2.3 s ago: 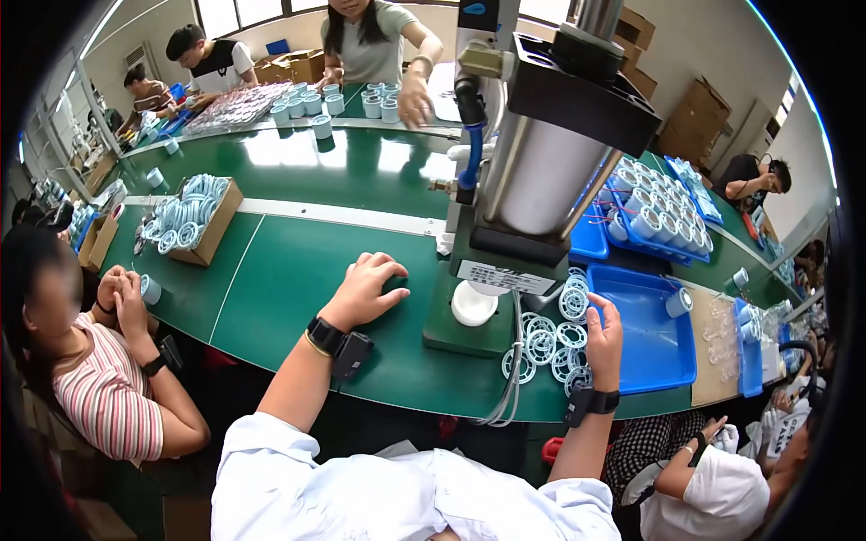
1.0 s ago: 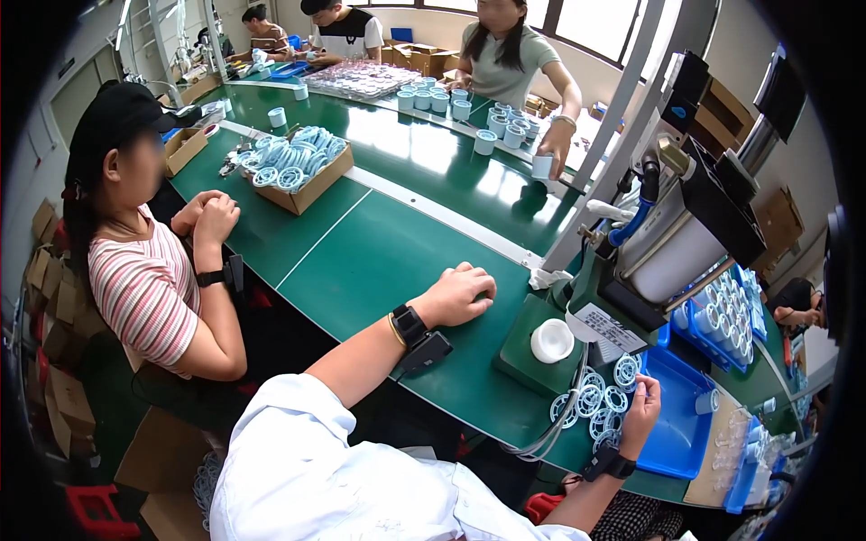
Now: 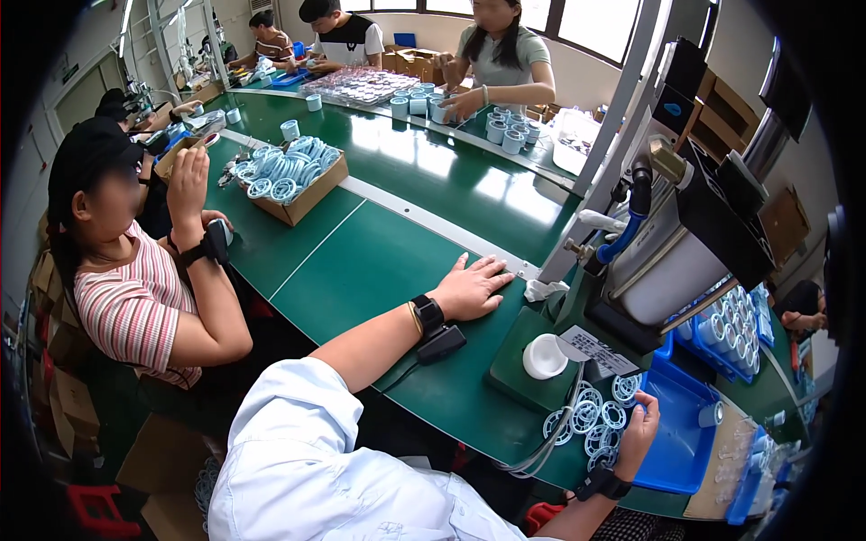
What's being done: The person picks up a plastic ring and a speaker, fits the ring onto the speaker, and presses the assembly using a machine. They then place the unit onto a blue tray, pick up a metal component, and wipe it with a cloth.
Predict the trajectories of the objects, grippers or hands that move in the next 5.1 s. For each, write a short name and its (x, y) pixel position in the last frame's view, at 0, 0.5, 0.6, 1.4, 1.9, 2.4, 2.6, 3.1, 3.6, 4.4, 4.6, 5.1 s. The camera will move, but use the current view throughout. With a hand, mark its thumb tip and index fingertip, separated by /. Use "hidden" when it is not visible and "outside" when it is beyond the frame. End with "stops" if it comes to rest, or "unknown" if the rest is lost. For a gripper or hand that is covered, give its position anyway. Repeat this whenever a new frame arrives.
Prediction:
light blue spoked plastic ring: (626, 388) (626, 388) (626, 388) (626, 388) (626, 388) (626, 388) (624, 383) (631, 381) (659, 394) (663, 399) (668, 398) (665, 391)
right hand: (640, 408)/(637, 399) (638, 407)/(635, 399) (641, 404)/(635, 398) (642, 403)/(643, 399) (633, 408)/(634, 406) (620, 403)/(634, 388) (610, 395)/(631, 372) (612, 393)/(641, 370) (658, 387)/(665, 374) (664, 391)/(684, 375) (662, 393)/(682, 378) (659, 391)/(676, 375)

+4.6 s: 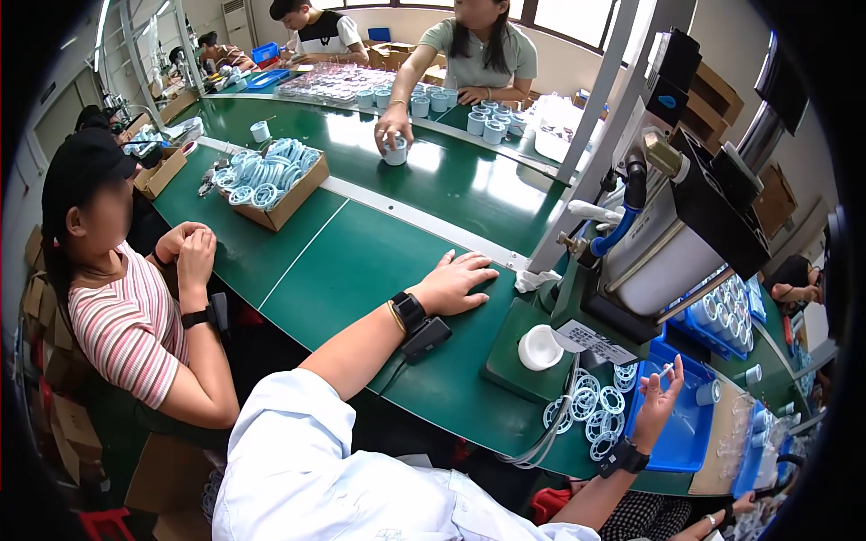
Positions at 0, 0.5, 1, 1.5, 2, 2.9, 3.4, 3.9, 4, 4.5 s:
light blue cylindrical speaker unit: hidden (190, 238) (190, 238) (190, 238) (245, 247) (346, 265) (434, 363) (507, 423) stops
light blue spoked plastic ring: (664, 380) (661, 373) (660, 371) (656, 372) (654, 367) (657, 369) (594, 398) (509, 423) stops
left hand: (483, 301)/(495, 274) (480, 299)/(495, 275) (483, 299)/(492, 273) (487, 299)/(496, 272) (483, 302)/(489, 270) (360, 280)/(371, 244) (432, 385)/(445, 343) (490, 442)/(505, 402) stops
right hand: (658, 375)/(677, 359) (655, 373)/(671, 356) (651, 374)/(668, 357) (649, 374)/(665, 358) (647, 371)/(662, 357) (650, 372)/(666, 357) (578, 413)/(606, 376) (489, 440)/(516, 400) (488, 442)/(515, 401) (489, 447)/(522, 401)

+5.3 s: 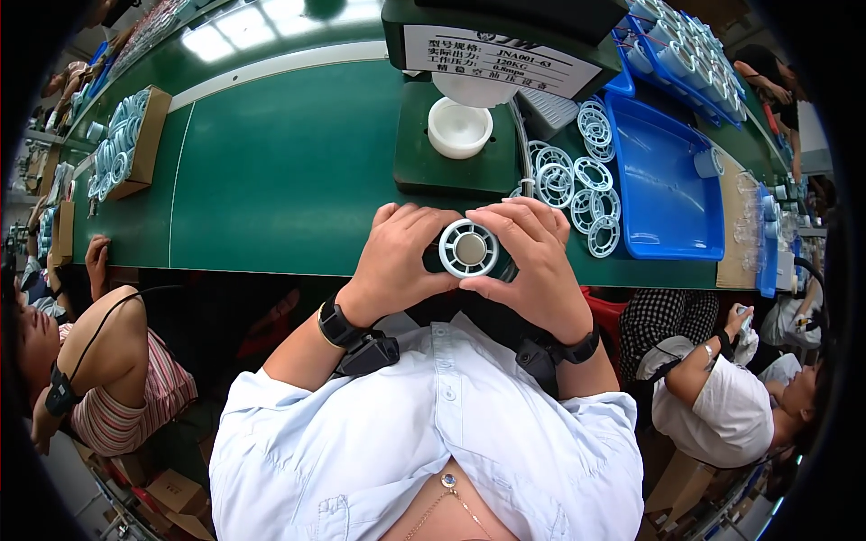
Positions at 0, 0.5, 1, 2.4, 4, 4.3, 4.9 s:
light blue cylindrical speaker unit: (468, 249) (468, 249) (467, 246) (464, 124) (697, 171) stops
light blue spoked plastic ring: (468, 249) (471, 249) (468, 248) (462, 115) (707, 168) stops
left hand: (458, 275)/(459, 225) (462, 274)/(460, 224) (463, 276)/(458, 222) (447, 143)/(436, 87) (245, 95)/(260, 98) stops
right hand: (464, 288)/(475, 218) (478, 284)/(472, 216) (481, 287)/(499, 199) (541, 137)/(548, 118) (425, 454)/(370, 418) (333, 425)/(279, 499) (340, 430)/(297, 449)

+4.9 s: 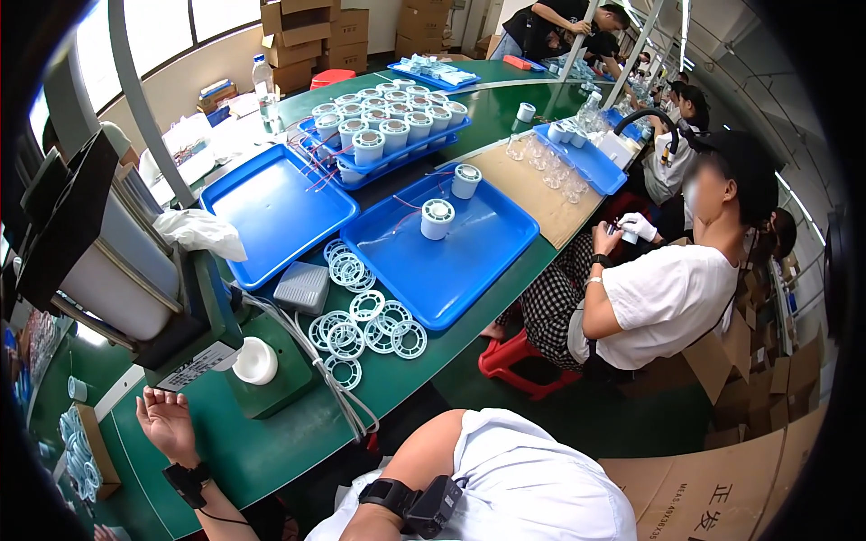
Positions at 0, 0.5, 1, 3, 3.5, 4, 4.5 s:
left hand: (138, 395)/(149, 394) (137, 397)/(148, 398) (138, 397)/(149, 397) (165, 382)/(171, 383) (191, 366)/(196, 368) (215, 374)/(214, 371) (217, 375)/(215, 371)
right hand: outside outside outside (451, 231)/(449, 224) (413, 242)/(405, 228) (398, 266)/(389, 262) (397, 268)/(396, 268)

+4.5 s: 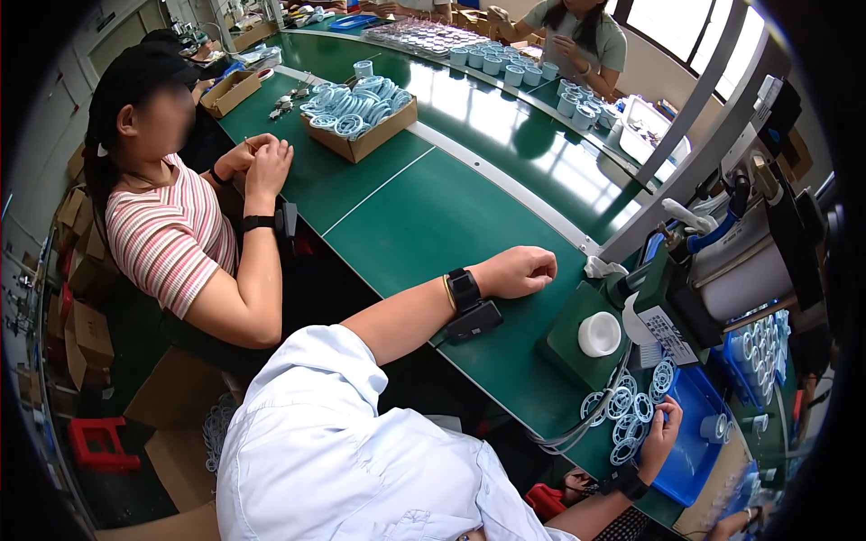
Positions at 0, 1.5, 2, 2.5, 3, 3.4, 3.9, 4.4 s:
light blue cylindrical speaker unit: (297, 161) (297, 161) (297, 161) (432, 223) (515, 334) (527, 357) (550, 396) (550, 394)
light blue spoked plastic ring: (660, 387) (660, 415) (641, 405) (630, 400) (606, 433) (600, 438) (604, 406) (605, 417)
left hand: (546, 280)/(548, 276) (544, 290)/(548, 283) (537, 284)/(540, 278) (434, 236)/(456, 206) (493, 348)/(525, 311) (498, 382)/(524, 337) (520, 423)/(544, 380) (519, 418)/(553, 375)
right hand: (661, 411)/(659, 409) (658, 413)/(657, 410) (631, 413)/(645, 398) (612, 413)/(637, 385) (589, 445)/(616, 418) (589, 456)/(607, 435) (612, 420)/(622, 407) (596, 431)/(614, 413)

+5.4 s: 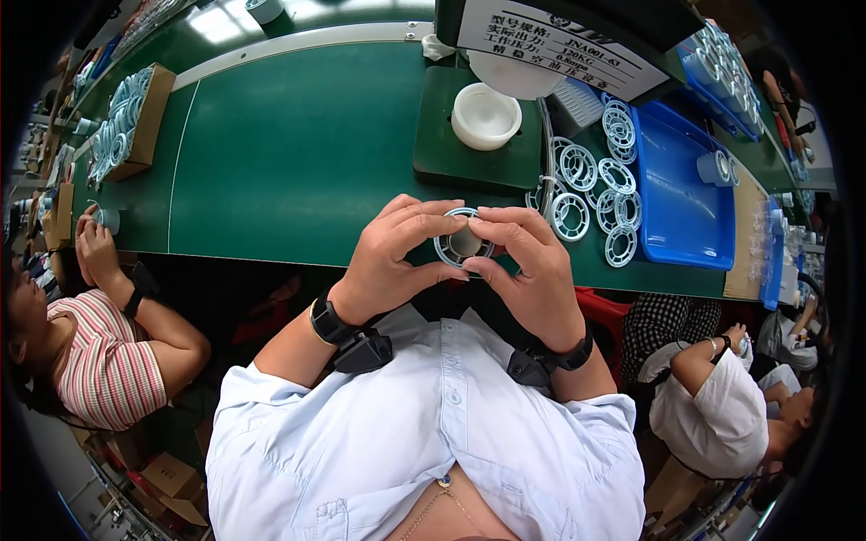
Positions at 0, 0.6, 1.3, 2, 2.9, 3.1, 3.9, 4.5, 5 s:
light blue cylindrical speaker unit: (464, 239) (464, 240) (464, 238) (471, 230) (477, 229) (476, 230) (486, 112) stops
light blue spoked plastic ring: (570, 216) (570, 216) (570, 216) (565, 219) (477, 229) (476, 230) (490, 98) (488, 104) (483, 103)
light blue cylindrical speaker unit: (107, 220) (107, 220) (107, 220) (107, 220) (107, 220) (107, 220) (107, 220) (107, 220) (198, 177)
left hand: (460, 278)/(462, 222) (445, 256)/(457, 224) (443, 270)/(447, 194) (455, 264)/(464, 200) (462, 258)/(465, 203) unknown
right hand: (470, 263)/(474, 226) (472, 257)/(475, 224) (575, 246)/(585, 208) (565, 253)/(571, 183) (469, 266)/(488, 200) (468, 267)/(491, 201) (612, 181)/(629, 142) (566, 132)/(571, 112) (490, 137)/(503, 103)

